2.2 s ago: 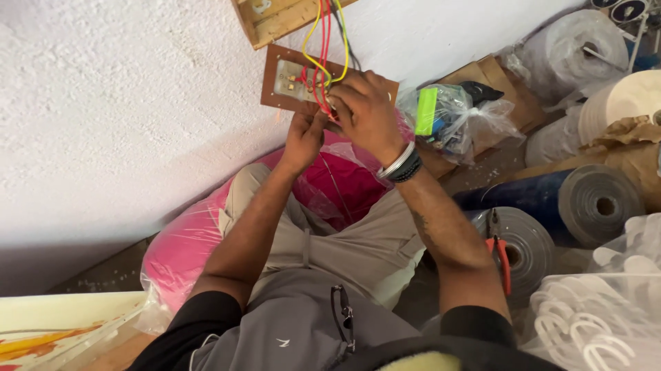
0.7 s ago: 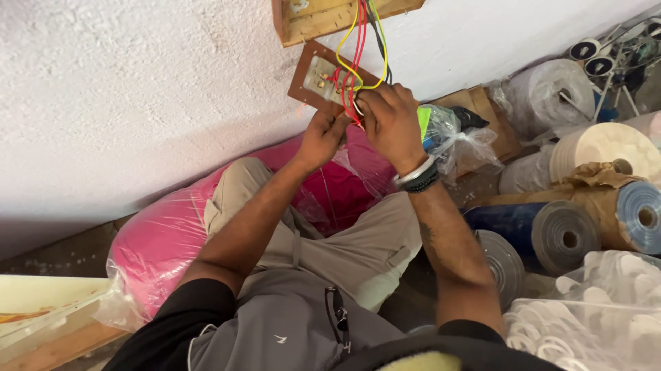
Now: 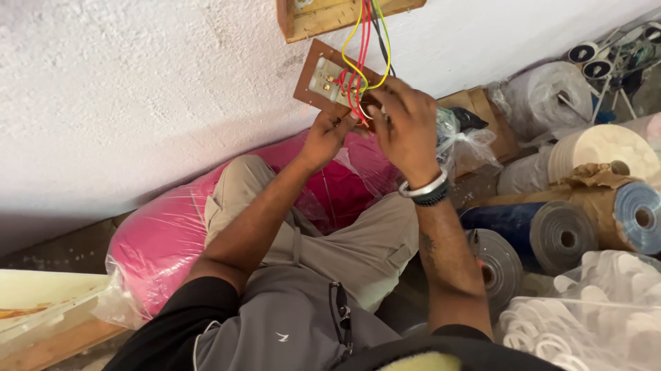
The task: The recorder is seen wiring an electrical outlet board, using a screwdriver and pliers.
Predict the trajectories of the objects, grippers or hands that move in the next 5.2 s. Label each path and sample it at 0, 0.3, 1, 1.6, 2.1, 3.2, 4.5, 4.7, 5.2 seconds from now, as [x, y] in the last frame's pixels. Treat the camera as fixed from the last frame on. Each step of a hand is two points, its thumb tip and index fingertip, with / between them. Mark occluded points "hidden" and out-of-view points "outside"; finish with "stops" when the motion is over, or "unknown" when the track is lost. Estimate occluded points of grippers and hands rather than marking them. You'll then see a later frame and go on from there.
brown electrical outlet board: [353, 89] [366, 98] [353, 96] stops
yellow screwdriver: hidden hidden [346, 154] [394, 111] [388, 112] [378, 114] [377, 108] stops
left hand: [356, 113]/[367, 109] [366, 122]/[368, 120] [351, 111]/[355, 116] [350, 110]/[358, 114] stops
right hand: [370, 112]/[372, 93] [467, 124]/[474, 117] [345, 165]/[344, 159] [388, 114]/[407, 98] [381, 114]/[397, 101] [373, 116]/[382, 104] [370, 107]/[378, 94] [372, 109]/[384, 83] [374, 110]/[380, 99]

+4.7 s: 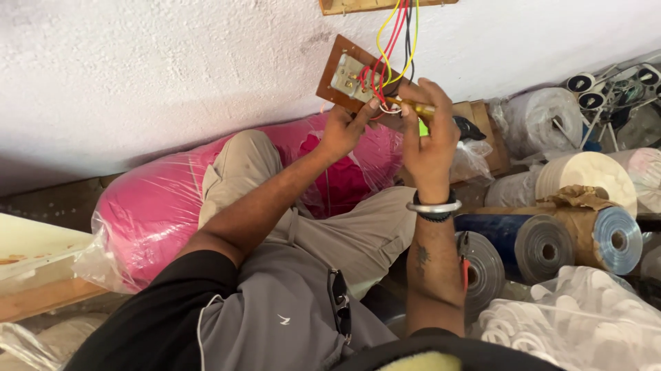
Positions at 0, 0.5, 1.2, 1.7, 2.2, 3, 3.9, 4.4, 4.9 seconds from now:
brown electrical outlet board: [376, 86] [379, 85] [378, 88] [376, 87] [374, 89] [357, 71] [382, 56] stops
yellow screwdriver: [413, 105] [418, 107] [421, 110] [420, 107] [422, 109] [460, 114] [395, 115] [389, 122] [389, 126]
left hand: [374, 103]/[379, 105] [379, 101]/[382, 106] [379, 103]/[382, 107] [376, 105]/[380, 106] [374, 105]/[377, 109] [348, 95]/[350, 90] [358, 100]/[359, 100] [359, 104]/[356, 95] [359, 106]/[356, 97]
right hand: [407, 107]/[426, 82] [411, 108]/[421, 98] [416, 106]/[425, 96] [416, 101]/[424, 96] [420, 104]/[432, 91] [465, 107]/[486, 97] [374, 119]/[388, 106] [368, 122]/[380, 105] [378, 118]/[383, 113]

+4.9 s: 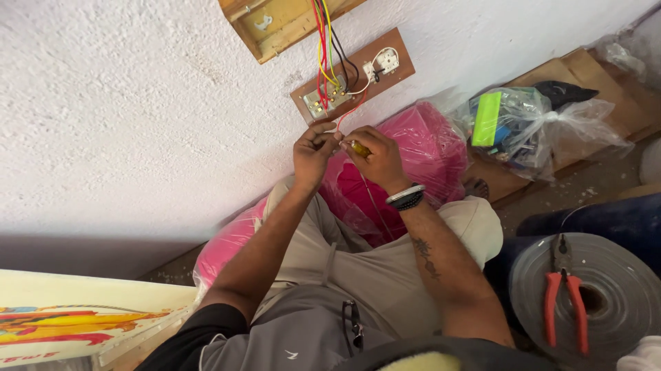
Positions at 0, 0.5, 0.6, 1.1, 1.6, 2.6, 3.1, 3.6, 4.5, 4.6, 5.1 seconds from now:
brown electrical outlet board: [353, 77] [355, 79] [356, 76] [346, 88] [340, 94] [338, 95] [338, 97] [343, 98] [339, 102] [340, 103] [332, 110]
yellow screwdriver: [358, 148] [365, 146] [365, 145] [386, 144] [363, 133] [362, 133] [366, 131] [370, 136] [368, 133] [372, 133] [378, 132]
left hand: [338, 135]/[336, 127] [313, 120]/[307, 118] [310, 114]/[298, 114] [330, 124]/[318, 117] [328, 129]/[308, 112] [327, 133]/[308, 119] [329, 135]/[307, 119] [341, 144]/[319, 118] [346, 148]/[324, 117] [349, 150]/[314, 105] [357, 154]/[311, 103]
right hand: [343, 145]/[347, 139] [348, 142]/[351, 139] [348, 141]/[352, 137] [387, 124]/[384, 123] [361, 134]/[372, 128] [358, 135]/[367, 126] [364, 135]/[375, 123] [345, 134]/[350, 125] [345, 129]/[345, 125] [350, 130]/[348, 127] [355, 129]/[356, 128]

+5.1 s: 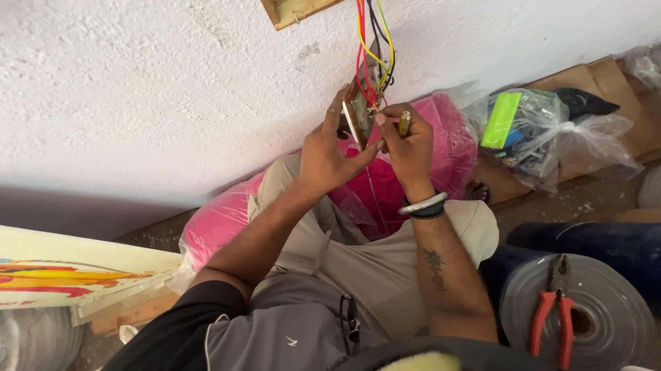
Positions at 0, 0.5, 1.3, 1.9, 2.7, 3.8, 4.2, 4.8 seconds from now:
brown electrical outlet board: [364, 95] [362, 95] [377, 54] stops
yellow screwdriver: [404, 124] [404, 126] [385, 124] [381, 124] [406, 128] [421, 120] stops
left hand: [380, 146]/[340, 83] [376, 146]/[339, 83] [332, 121]/[323, 97] [334, 118]/[330, 124] [370, 122]/[372, 115] [388, 120]/[390, 112] [384, 123]/[393, 111] [387, 122]/[396, 112]
right hand: [380, 117]/[380, 116] [379, 123]/[379, 112] [360, 133]/[375, 116] [368, 121]/[372, 119] [375, 128]/[386, 101] [403, 112]/[412, 121] [405, 110]/[415, 121] [410, 105]/[419, 128]

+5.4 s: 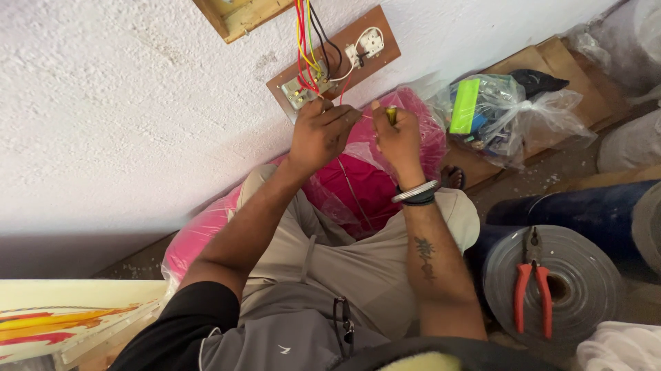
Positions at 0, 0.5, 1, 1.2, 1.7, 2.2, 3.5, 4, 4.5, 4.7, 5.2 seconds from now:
brown electrical outlet board: [334, 64] [334, 64] [334, 64] [334, 64] [334, 64] [334, 64] [345, 106] [349, 98] stops
yellow screwdriver: [390, 115] [377, 126] [385, 123] [382, 124] [372, 129] [368, 132] [324, 147] [326, 134] stops
left hand: [352, 122]/[358, 115] [350, 115]/[349, 110] [356, 118]/[355, 112] [357, 119]/[356, 111] [350, 127]/[343, 110] [307, 119]/[303, 102] [290, 104]/[317, 115] [295, 104]/[319, 111] [298, 106]/[321, 112] stops
right hand: [373, 107]/[378, 133] [361, 116]/[362, 105] [358, 109]/[363, 97] [359, 110]/[365, 98] [348, 116]/[354, 110] [341, 136]/[352, 98] [305, 147]/[302, 130] [328, 136]/[309, 118] stops

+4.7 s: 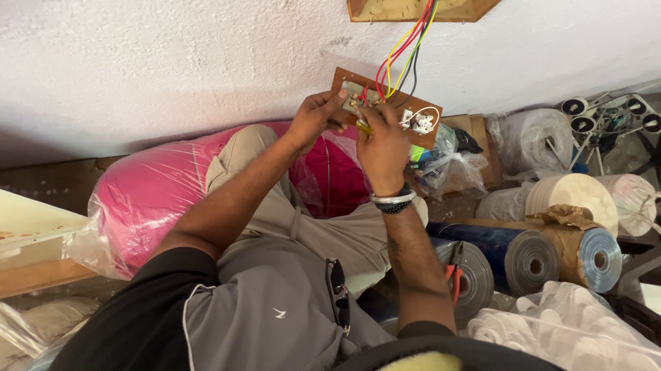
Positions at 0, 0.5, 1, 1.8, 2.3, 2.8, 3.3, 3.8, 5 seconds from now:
brown electrical outlet board: [386, 107] [387, 107] [378, 106] [381, 108] [396, 113] [397, 127] [401, 129] [398, 122] [384, 111]
yellow screwdriver: [364, 127] [363, 125] [410, 127] [383, 112] [376, 120] [374, 116] [373, 118] [375, 127] [387, 123]
left hand: [341, 91]/[352, 107] [343, 95]/[351, 108] [342, 95]/[348, 108] [349, 97]/[352, 105] [350, 98]/[349, 105] [349, 100]/[346, 109] [352, 102]/[348, 110] [354, 98]/[352, 109] [360, 101]/[360, 107]
right hand: [364, 127]/[361, 108] [362, 128]/[360, 106] [400, 115]/[395, 99] [374, 110]/[372, 97] [379, 121]/[376, 105] [377, 122]/[376, 107] [377, 120]/[374, 107] [381, 124]/[372, 116] [379, 117]/[379, 104]

